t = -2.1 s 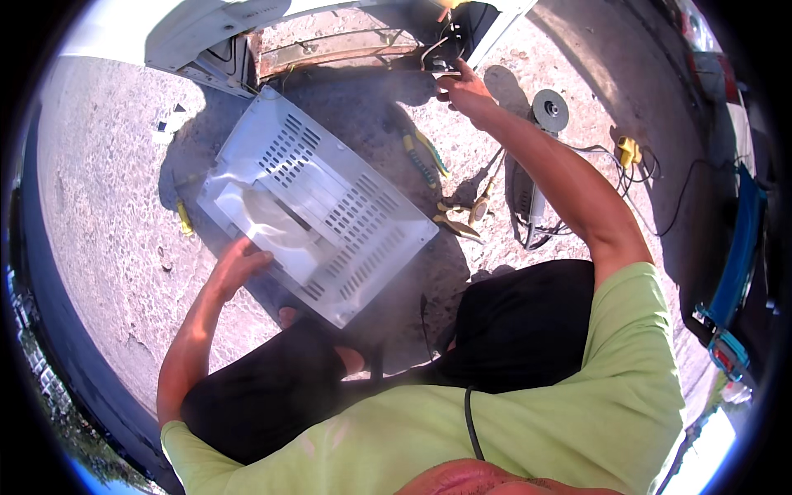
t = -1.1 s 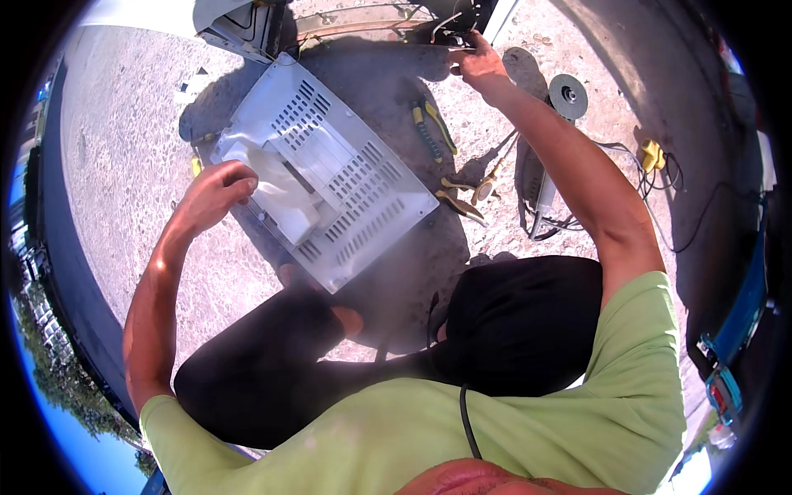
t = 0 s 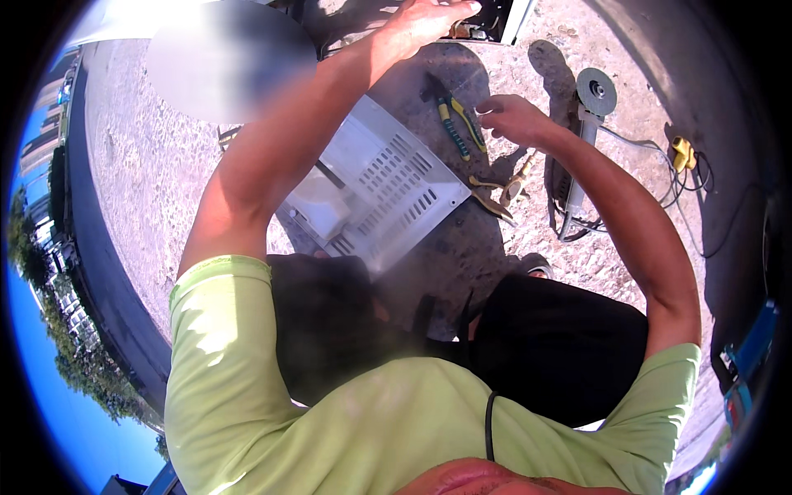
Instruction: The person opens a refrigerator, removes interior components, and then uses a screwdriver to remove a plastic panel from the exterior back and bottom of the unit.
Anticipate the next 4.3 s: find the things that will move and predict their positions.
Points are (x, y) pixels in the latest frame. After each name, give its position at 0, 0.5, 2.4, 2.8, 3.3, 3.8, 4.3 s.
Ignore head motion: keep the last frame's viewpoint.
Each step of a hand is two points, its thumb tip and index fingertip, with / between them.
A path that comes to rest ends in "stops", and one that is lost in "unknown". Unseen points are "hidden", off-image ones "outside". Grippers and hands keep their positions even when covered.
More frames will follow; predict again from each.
white vented plastic panel: (365, 183) (365, 183) (365, 183) (365, 183) (348, 167) (346, 165) (344, 181)
small white plastic drip tray: (316, 204) (316, 204) (316, 204) (316, 204) (299, 187) (302, 188) (313, 194)
left hand: (477, 3)/outside outside outside (361, 69)/(354, 63) (254, 140)/(248, 139) (267, 156)/(270, 166) (237, 165)/(249, 166)
right hand: (485, 121)/(480, 110) (496, 119)/(494, 111) (493, 120)/(491, 111) (491, 122)/(489, 113) (461, 149)/(456, 140) (450, 170)/(455, 159) (456, 144)/(464, 143)

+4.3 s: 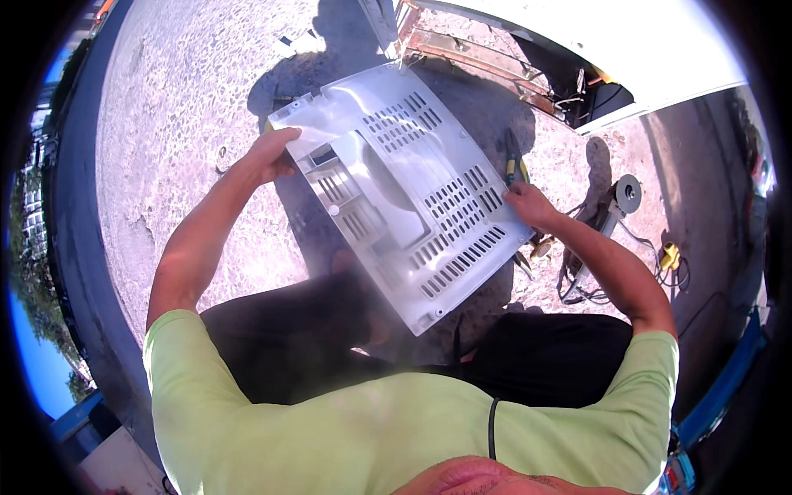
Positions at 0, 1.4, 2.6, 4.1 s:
white vented plastic panel: (406, 192) (500, 98) (496, 68) (523, 68)
left hand: (298, 130)/(307, 136) (321, 8)/(333, 14) outside outside
right hand: (506, 195)/(508, 197) (553, 169)/(543, 184) (615, 120)/(592, 119) (642, 114)/(629, 109)

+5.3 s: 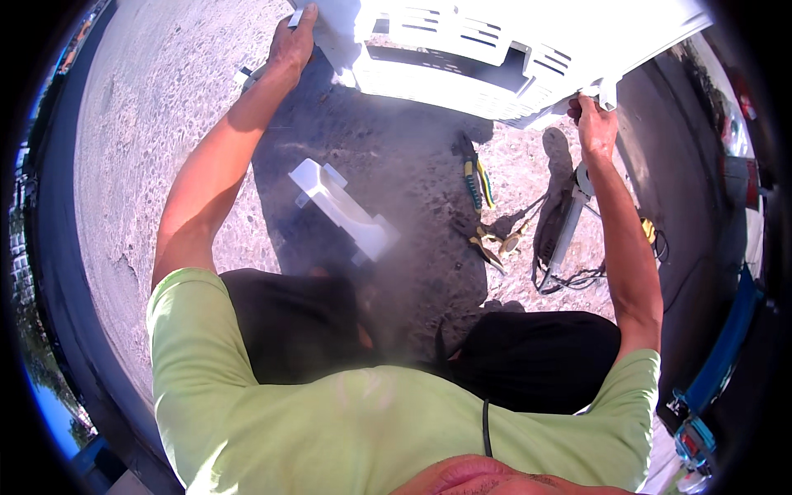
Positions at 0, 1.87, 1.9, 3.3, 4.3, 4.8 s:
white vented plastic panel: (445, 72) (439, 78) (434, 75) (494, 54) (446, 70) (441, 61)
left hand: (315, 8)/(293, 20) outside outside (355, 43)/(368, 31) (384, 23)/(373, 21) (424, 13)/(411, 6)
right hand: (582, 94)/(575, 97) (610, 57)/(603, 45) (589, 53)/(586, 34) (646, 72)/(611, 54) (527, 135)/(516, 132) (557, 103)/(562, 102)

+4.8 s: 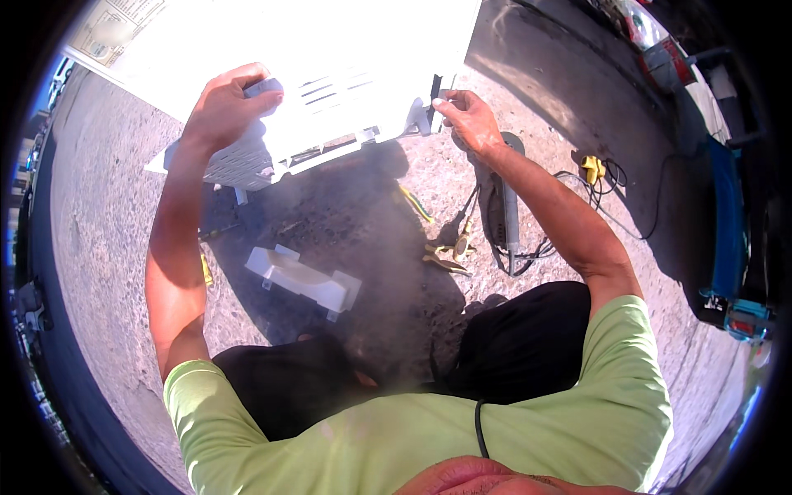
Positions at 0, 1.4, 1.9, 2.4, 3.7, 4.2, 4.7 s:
white vented plastic panel: (316, 124) (333, 121) (337, 118) (338, 118) (332, 111) (329, 111) (326, 108)
left hand: (276, 96)/(268, 93) (325, 89)/(309, 73) (325, 83)/(304, 73) (323, 80)/(302, 68) (232, 134)/(215, 132) (229, 133)/(219, 133) (232, 129)/(228, 140)
right hand: (435, 103)/(446, 98) (429, 130)/(434, 133) (437, 108)/(435, 118) (433, 117)/(433, 135) (450, 95)/(447, 125) stops

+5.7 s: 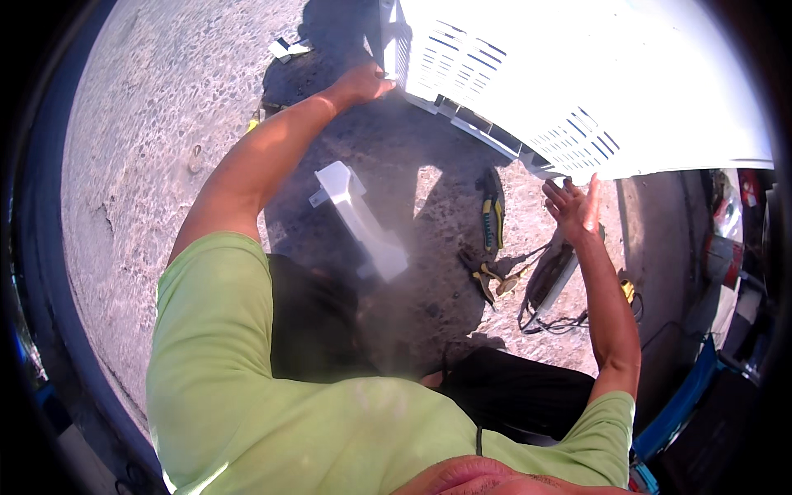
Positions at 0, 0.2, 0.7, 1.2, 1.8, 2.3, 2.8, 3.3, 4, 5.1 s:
white vented plastic panel: (507, 97) (510, 95) (484, 108) (490, 75) (491, 177) (559, 185) (552, 181) (553, 170) (539, 120) (523, 103)
left hand: (398, 81)/(385, 75) (401, 94)/(388, 88) (355, 108)/(355, 106) (324, 15)/(322, 22) outside (511, 73)/(510, 7) (465, 105)/(477, 66) (472, 95)/(488, 47) (489, 71)/(510, 22) (433, 70)/(435, 49)
right hand: (601, 177)/(567, 184) (599, 177)/(565, 184) (593, 183)/(555, 181) (596, 183)/(553, 178) (642, 167)/(589, 151) (619, 211)/(605, 178) (623, 225)/(607, 202) (622, 223)/(604, 200) (591, 170)/(603, 169) (584, 162)/(614, 165)

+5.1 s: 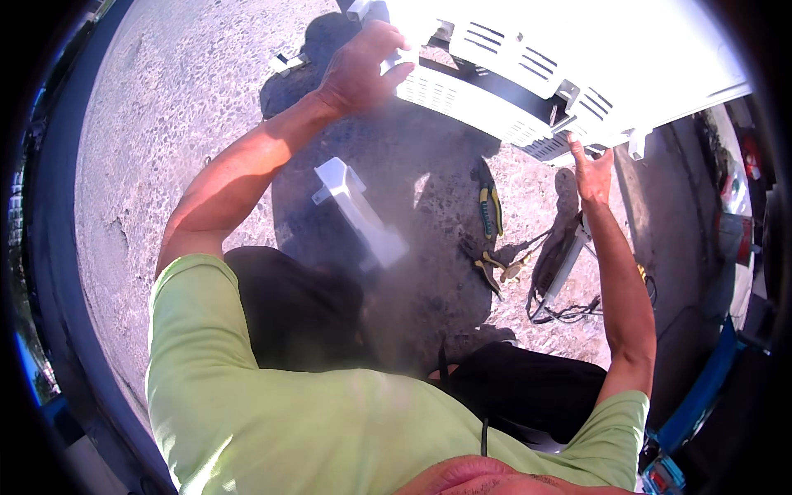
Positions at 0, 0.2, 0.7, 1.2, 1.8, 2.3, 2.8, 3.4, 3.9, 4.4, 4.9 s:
white vented plastic panel: (495, 84) (496, 92) (496, 96) (490, 98) (495, 96) (488, 94) (478, 89) (419, 98) (396, 104) (441, 122) (533, 134)
left hand: (403, 63)/(402, 44) (360, 47)/(351, 35) (371, 18)/(381, 22) (362, 14)/(382, 20) (369, 41)/(374, 41) (364, 43)/(366, 41) (353, 26)/(350, 29) outside outside outside (344, 213)/(358, 202)
right hand: (567, 136)/(600, 137) (574, 138)/(605, 141) (587, 138)/(605, 141) (583, 139)/(602, 142) (571, 145)/(594, 144) (562, 145)/(584, 147) (564, 146)/(579, 149) (545, 177)/(549, 163) (551, 142)/(543, 98) (575, 106)/(569, 101) (666, 104)/(649, 94)

